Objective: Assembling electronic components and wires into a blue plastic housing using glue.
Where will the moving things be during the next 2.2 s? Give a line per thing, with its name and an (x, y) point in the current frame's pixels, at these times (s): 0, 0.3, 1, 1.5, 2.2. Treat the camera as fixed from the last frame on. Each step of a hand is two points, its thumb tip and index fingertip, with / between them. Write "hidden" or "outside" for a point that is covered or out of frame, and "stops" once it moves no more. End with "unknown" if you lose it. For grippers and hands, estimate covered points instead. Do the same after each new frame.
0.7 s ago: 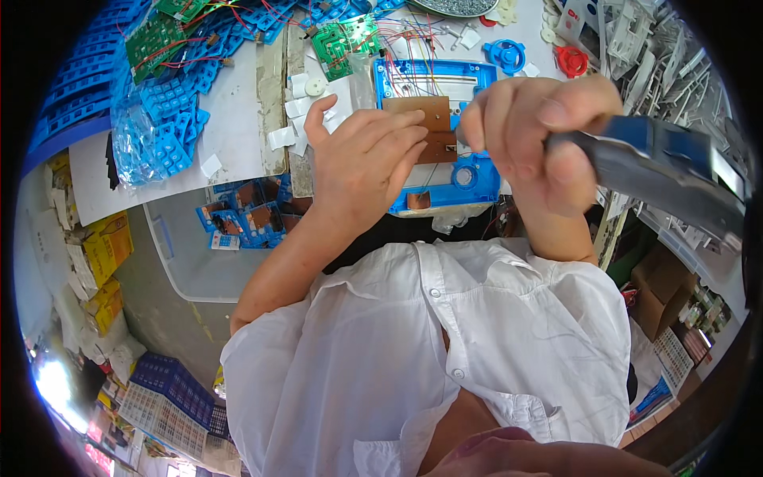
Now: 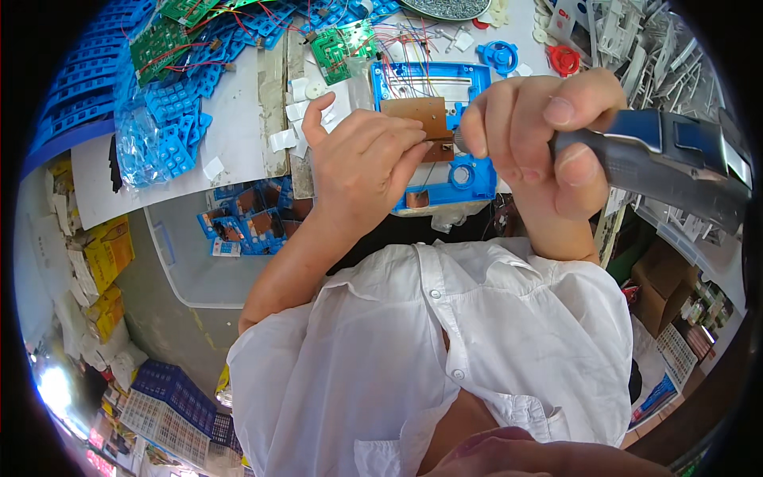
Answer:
gray electric screwdriver: (638, 159) (618, 162) (627, 98) (593, 21) (606, 145)
left hand: (417, 147)/(416, 143) (412, 149)/(409, 148) (399, 137)/(397, 132) (683, 80)/(680, 70) (411, 160)/(405, 162)
right hand: (599, 204)/(562, 121) (576, 205)/(530, 116) (516, 73)/(518, 39) (502, 15)/outside (516, 133)/(512, 95)

